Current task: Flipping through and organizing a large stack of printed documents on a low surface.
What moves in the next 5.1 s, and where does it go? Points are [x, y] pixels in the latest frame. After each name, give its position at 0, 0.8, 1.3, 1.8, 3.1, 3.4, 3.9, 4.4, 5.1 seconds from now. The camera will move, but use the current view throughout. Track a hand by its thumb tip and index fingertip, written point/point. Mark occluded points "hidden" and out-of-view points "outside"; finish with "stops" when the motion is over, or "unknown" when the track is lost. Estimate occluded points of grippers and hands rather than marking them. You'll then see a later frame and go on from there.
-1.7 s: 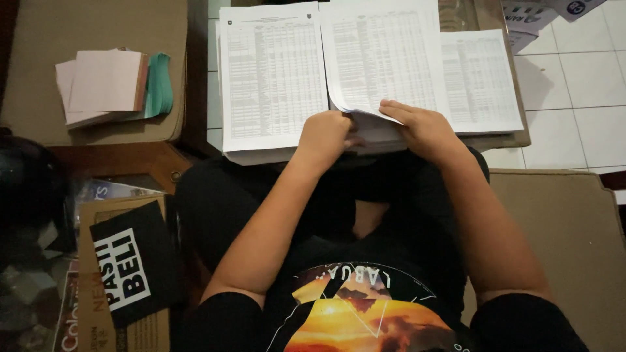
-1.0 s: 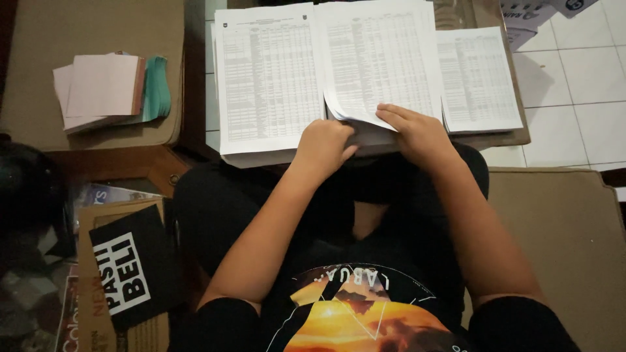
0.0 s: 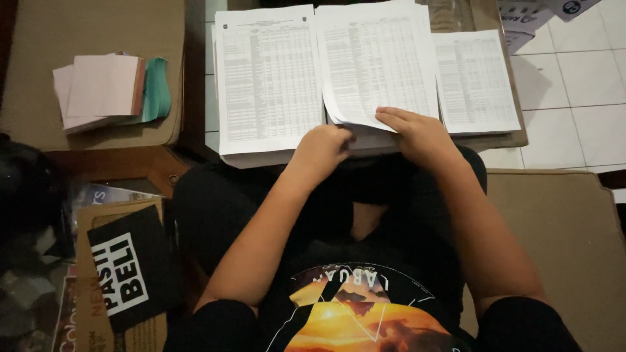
sheaf of white printed pages: [377, 64] [374, 66] [376, 64] [372, 56] [442, 24] [378, 64] [366, 41] [265, 71] [413, 46]
left hand: [348, 152]/[350, 141] [345, 136]/[349, 136] [349, 140]/[355, 113] [282, 130]/[278, 112] [361, 149]/[354, 133] [350, 136]/[352, 141] [266, 137]/[257, 123] [242, 149]/[245, 146] [369, 146]/[357, 135]
right hand: [400, 131]/[378, 118] [383, 139]/[374, 120] [383, 139]/[375, 119] [426, 117]/[417, 118] [447, 48]/[449, 62] [399, 132]/[377, 116] [396, 71]/[394, 78] [270, 136]/[268, 127] [429, 78]/[425, 46]

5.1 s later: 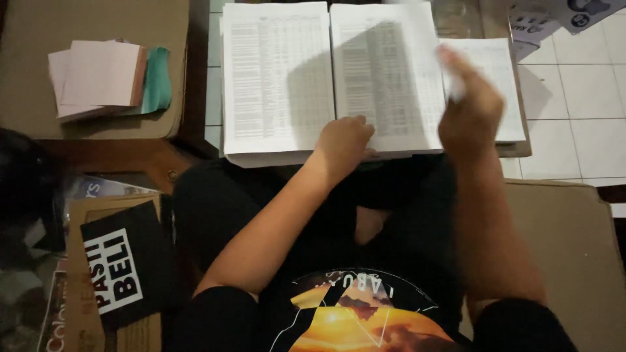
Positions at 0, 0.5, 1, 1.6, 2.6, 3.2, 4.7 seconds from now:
sheaf of white printed pages: [435, 54] [391, 64] [281, 46] [274, 69] [392, 68] [389, 63] [272, 69]
left hand: [376, 151]/[364, 139] [366, 130]/[367, 133] [261, 151]/[258, 138] [245, 150]/[245, 146] [359, 144]/[352, 143] [366, 129]/[364, 135] [244, 150]/[244, 146]
right hand: [450, 88]/[447, 54] [405, 139]/[387, 118] [303, 90]/[291, 81] [273, 142]/[272, 121] [408, 131]/[388, 118] [405, 146]/[385, 120] [287, 130]/[275, 121]

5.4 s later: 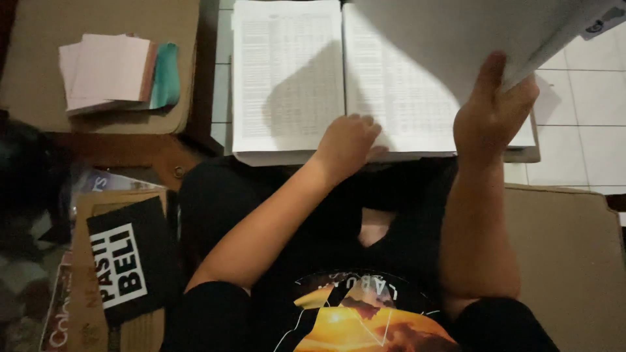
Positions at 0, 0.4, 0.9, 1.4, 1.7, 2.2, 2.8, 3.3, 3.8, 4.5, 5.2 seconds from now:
sheaf of white printed pages: [474, 37] [401, 72] [399, 56] [287, 71] [287, 69] [409, 57] [406, 75] [366, 33] [287, 71] [478, 25] [403, 59]
left hand: [385, 149]/[371, 139] [363, 142]/[360, 148] [298, 130]/[293, 120] [263, 146]/[263, 152] [263, 140]/[263, 143] [366, 134]/[364, 127] [368, 139]/[367, 146] [274, 150]/[269, 135] [258, 143]/[258, 147] [390, 158]/[381, 142] [325, 127]/[329, 121]
right hand: [499, 53]/[483, 73] [414, 139]/[399, 123] [438, 98]/[437, 106] [297, 131]/[292, 128] [296, 134]/[287, 124] [459, 53]/[454, 61] [411, 156]/[397, 125] [388, 71]/[370, 58] [297, 130]/[285, 121] [496, 60]/[481, 74] [437, 122]/[437, 121]

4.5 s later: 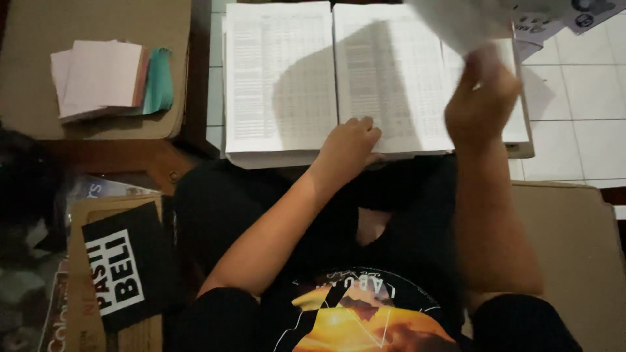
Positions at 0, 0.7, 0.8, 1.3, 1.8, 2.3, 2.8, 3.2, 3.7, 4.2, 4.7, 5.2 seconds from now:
sheaf of white printed pages: [460, 22] [389, 57] [397, 49] [278, 70] [278, 69] [281, 68] [449, 45] [393, 70] [394, 71] [390, 70] [389, 61] [282, 57]
left hand: [380, 156]/[371, 140] [314, 128]/[317, 121] [275, 131]/[268, 122] [263, 156]/[253, 146] [258, 151]/[249, 148] [245, 141]/[246, 140] [368, 138]/[361, 140] [357, 147]/[349, 148] [352, 153]/[352, 146] [364, 137]/[355, 146] [298, 131]/[296, 122] [262, 150]/[258, 141]
right hand: [478, 56]/[465, 70] [426, 119]/[425, 118] [428, 85]/[429, 100] [292, 130]/[285, 130] [290, 132]/[282, 127] [277, 146]/[283, 129] [490, 62]/[496, 43] [410, 137]/[393, 123] [407, 138]/[396, 123] [405, 141]/[394, 122] [417, 126]/[423, 135] [300, 110]/[287, 101]

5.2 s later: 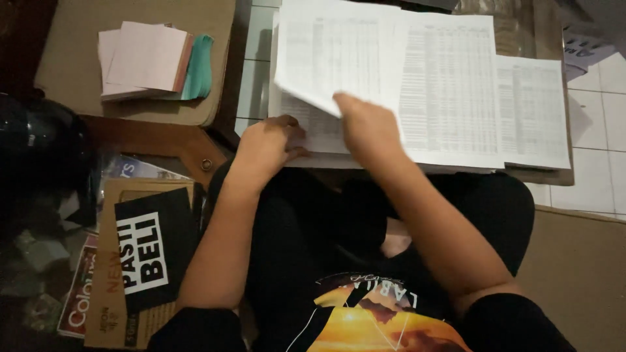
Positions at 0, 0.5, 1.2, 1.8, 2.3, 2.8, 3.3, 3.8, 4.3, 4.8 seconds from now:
sheaf of white printed pages: [340, 57] [332, 69] [464, 65] [448, 70] [338, 68] [334, 66] [418, 85] [447, 62] [429, 68] [447, 64]
left hand: [304, 148]/[301, 138] [295, 135]/[294, 136] [419, 166]/[409, 151] [397, 125]/[394, 126] [290, 149]/[284, 144] [286, 94]/[272, 75] [346, 70]/[351, 60] [339, 53]/[318, 6] [346, 61]/[324, 39] [333, 64]/[351, 31]
right hand: [351, 112]/[337, 102] [323, 141]/[331, 126] [486, 115]/[475, 101] [470, 140]/[466, 133] [342, 126]/[327, 120] [352, 120]/[342, 105] [484, 104]/[484, 86] [536, 101]/outside [504, 95]/[539, 67] [523, 96]/[573, 64]

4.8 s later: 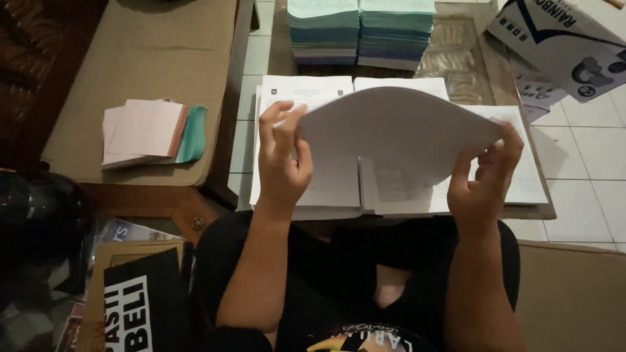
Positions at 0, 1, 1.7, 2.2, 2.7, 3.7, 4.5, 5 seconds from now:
sheaf of white printed pages: [391, 129] [381, 139] [377, 136] [377, 138] [383, 117] [365, 128] [351, 103] [350, 107]
left hand: [297, 134]/[305, 110] [293, 125]/[294, 103] [300, 133]/[292, 109] [303, 133]/[293, 110] [296, 129]/[251, 107] [311, 165]/[327, 145] [288, 133]/[284, 124] [286, 128]/[290, 121]
right hand: [465, 149]/[493, 124] [471, 143]/[491, 113] [459, 150]/[460, 128] [445, 155]/[447, 133] [462, 158]/[481, 147] [407, 160]/[411, 148] [392, 147]/[394, 126] [398, 146]/[400, 126]

